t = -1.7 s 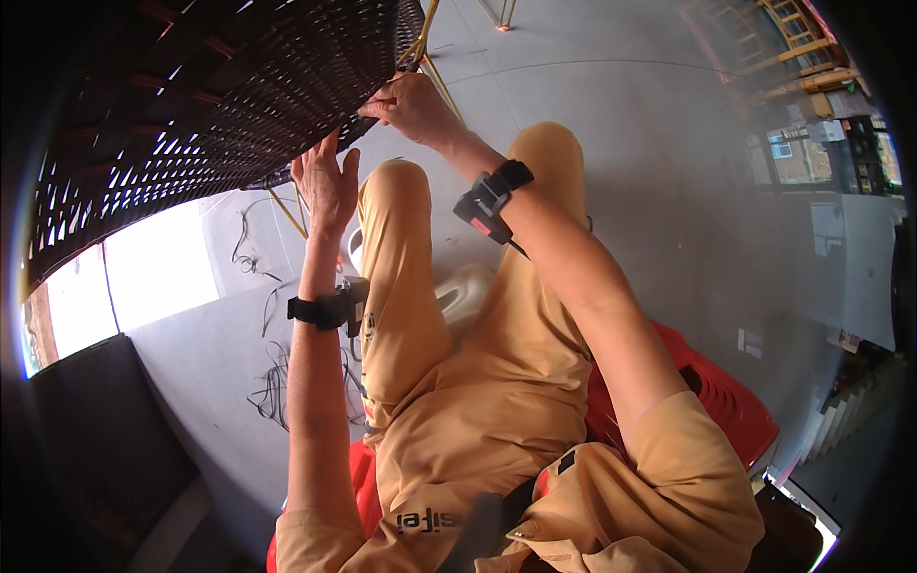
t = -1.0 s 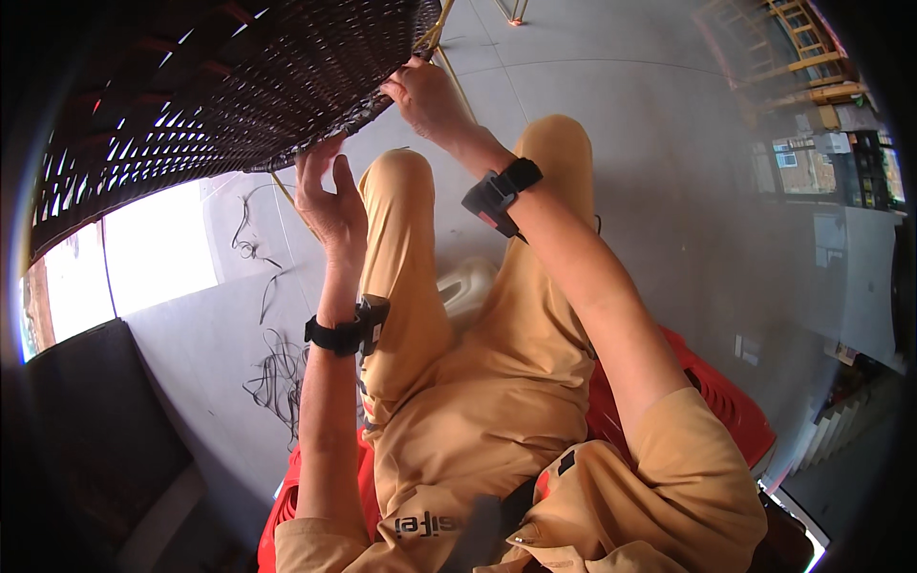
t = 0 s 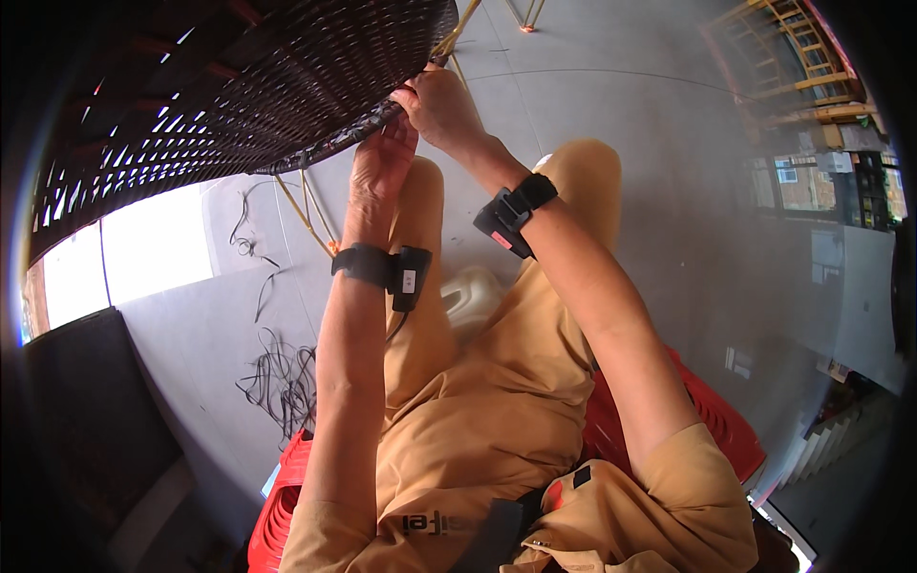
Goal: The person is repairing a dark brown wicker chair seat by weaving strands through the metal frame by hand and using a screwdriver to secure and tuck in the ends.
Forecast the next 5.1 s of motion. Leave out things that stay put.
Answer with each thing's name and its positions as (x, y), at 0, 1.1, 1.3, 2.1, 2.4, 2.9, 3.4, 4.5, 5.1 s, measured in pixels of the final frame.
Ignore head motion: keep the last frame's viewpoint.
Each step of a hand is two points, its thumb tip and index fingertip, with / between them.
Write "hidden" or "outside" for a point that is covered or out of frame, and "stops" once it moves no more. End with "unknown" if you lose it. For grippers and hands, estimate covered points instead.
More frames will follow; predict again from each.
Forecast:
dark brown wicker chair with gold metal frame: (287, 79) (295, 86) (295, 89) (297, 92) (294, 91) (271, 64) (278, 64) (281, 69) (281, 74)
left hand: (376, 108)/(389, 98) (372, 102)/(389, 94) (373, 101)/(388, 94) (373, 104)/(389, 92) (378, 143)/(397, 140) (391, 139)/(372, 97) (390, 135)/(374, 93) (386, 138)/(367, 100) unknown
right hand: (397, 93)/(400, 88) (395, 92)/(400, 89) (393, 88)/(399, 79) (391, 75)/(405, 69) (389, 79)/(403, 70) (384, 76)/(402, 69) (378, 76)/(397, 69) (397, 98)/(405, 89) (393, 104)/(399, 95)

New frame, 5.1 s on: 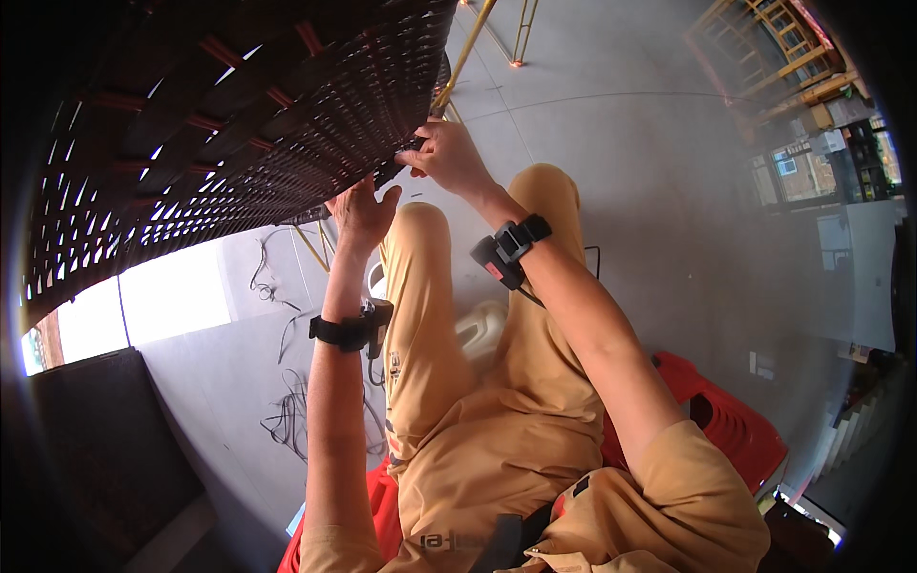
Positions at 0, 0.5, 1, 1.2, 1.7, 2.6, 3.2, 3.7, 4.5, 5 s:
dark brown wicker chair with gold metal frame: (294, 132) (298, 128) (299, 125) (295, 130) (292, 129) (299, 131) (285, 116) (306, 107) (318, 107) (324, 109)
right hand: (400, 156)/(404, 146) (396, 145)/(401, 139) (397, 146)/(401, 144) (396, 144)/(399, 142) (400, 148)/(405, 147) (398, 144)/(404, 139) (416, 149)/(413, 145) (398, 165)/(387, 153) (398, 160)/(388, 164) (394, 154)/(387, 163)

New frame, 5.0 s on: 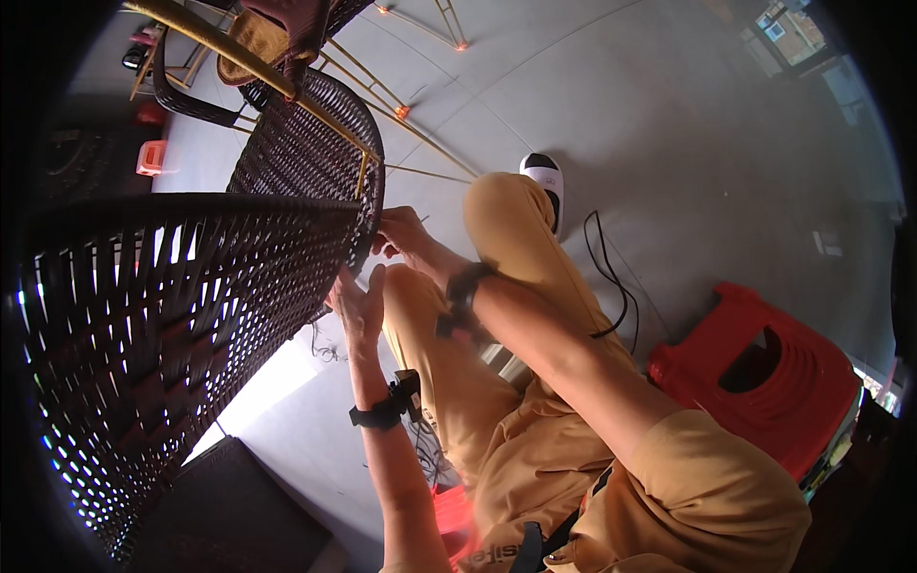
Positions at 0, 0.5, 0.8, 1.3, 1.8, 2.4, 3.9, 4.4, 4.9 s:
dark brown wicker chair with gold metal frame: (265, 251) (264, 253) (266, 253) (267, 257) (241, 248) (241, 248) (260, 203) (274, 217) (270, 212)
left hand: (377, 269)/(342, 239) (377, 264)/(342, 234) (381, 262)/(344, 234) (388, 271)/(353, 231) (355, 295)/(341, 282) (267, 415)/(262, 398) (304, 297)/(308, 279) (303, 326)/(311, 293) (327, 343)/(333, 318)
right hand: (364, 221)/(362, 232) (361, 242)/(349, 228) (363, 239)/(354, 241) (366, 240)/(360, 248) (405, 229)/(393, 222) (436, 194)/(436, 201) (383, 173)/(383, 169) (441, 216)/(419, 209) (453, 214)/(447, 214)

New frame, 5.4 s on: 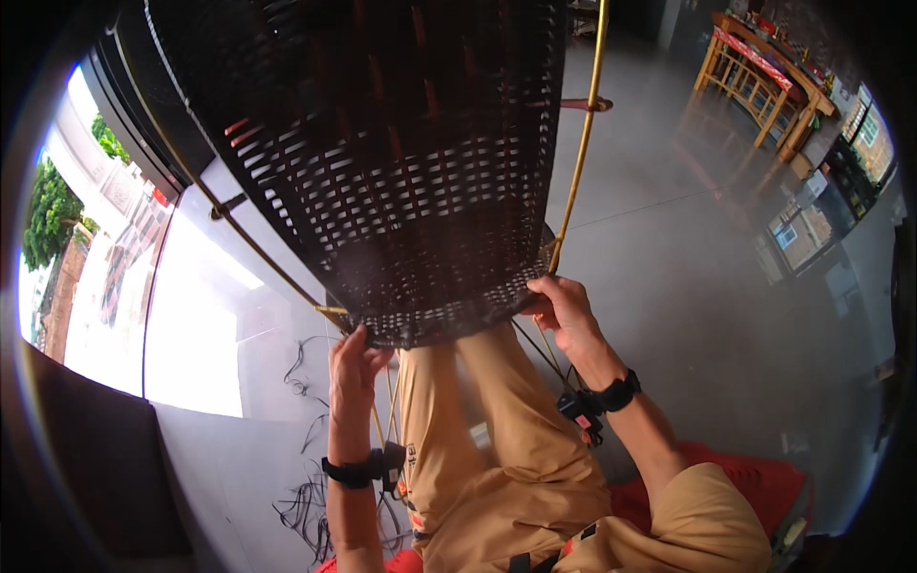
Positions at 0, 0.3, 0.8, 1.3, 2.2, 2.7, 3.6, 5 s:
dark brown wicker chair with gold metal frame: (423, 244) (426, 227) (438, 224) (438, 272) (432, 270) (427, 275) (431, 267) (426, 266)
left hand: (363, 323)/(376, 327) (351, 268)/(366, 275) (355, 224)/(369, 232) (374, 268)/(376, 271) (433, 339)/(433, 330) (437, 303)/(438, 297) (448, 263)/(460, 268) (445, 267)/(449, 267)
right hand: (535, 280)/(531, 287) (519, 225)/(519, 237) (505, 185)/(509, 201) (497, 232)/(498, 241) (471, 260)/(458, 254) (472, 263)/(461, 259) (495, 290)/(494, 287) (460, 263)/(461, 258)

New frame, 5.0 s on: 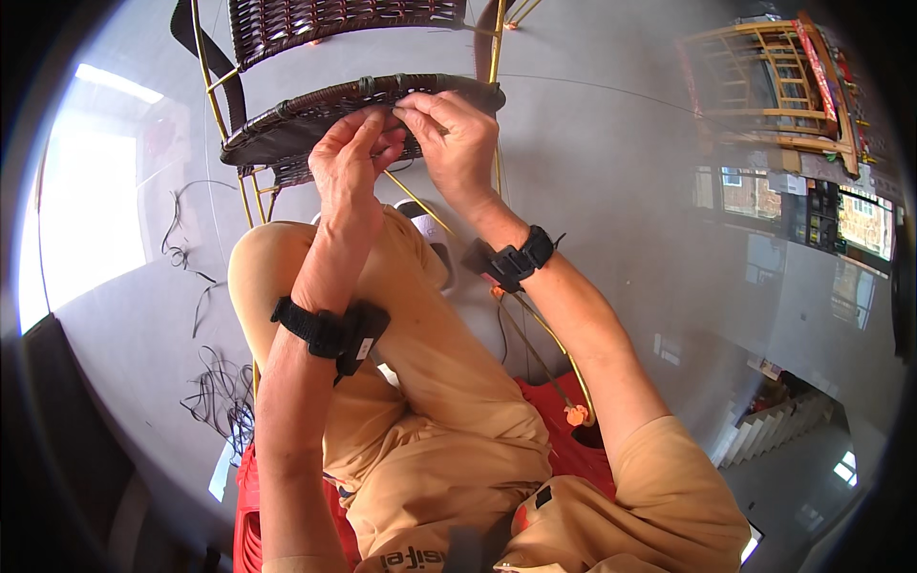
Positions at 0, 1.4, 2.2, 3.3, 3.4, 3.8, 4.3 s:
dark brown wicker chair with gold metal frame: (344, 107) (338, 111) (334, 113) (332, 113) (332, 111) (333, 114) (390, 86)
left hand: (377, 111)/(384, 110) (387, 111)/(390, 106) (397, 107)/(400, 99) (398, 100)/(403, 101) (399, 99)/(403, 100) (393, 101)/(398, 99) (381, 99)/(394, 94)
right hand: (408, 110)/(410, 103) (404, 99)/(413, 106) (406, 91)/(416, 94) (423, 88)/(453, 62) (419, 87)/(434, 64) (407, 91)/(415, 79) (785, 318)/(791, 302)

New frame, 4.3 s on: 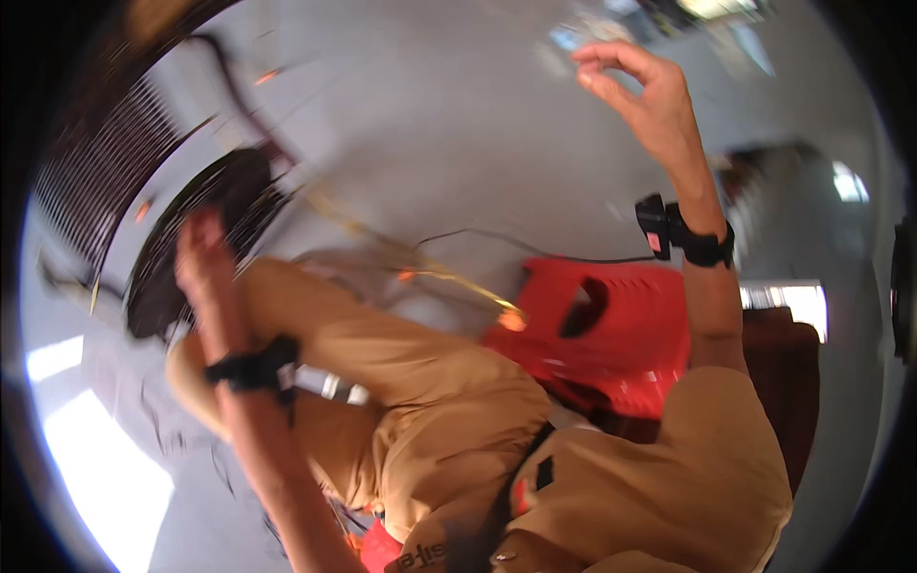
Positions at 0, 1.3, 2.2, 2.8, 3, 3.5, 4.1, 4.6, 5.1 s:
dark brown wicker chair with gold metal frame: (193, 208) (172, 261) (172, 252) stops
yellow-handled screwdriver: hidden (750, 209) (224, 202) (226, 211) (220, 195) (222, 201) (219, 211) (225, 215) (224, 216)
right hand: (587, 82)/(582, 64) (762, 239)/(753, 229) (239, 198)/(225, 191) (234, 210)/(226, 200) (228, 192)/(219, 187) (240, 196)/(226, 192) (231, 206)/(229, 202) (233, 217)/(224, 205) (227, 214)/(221, 206)

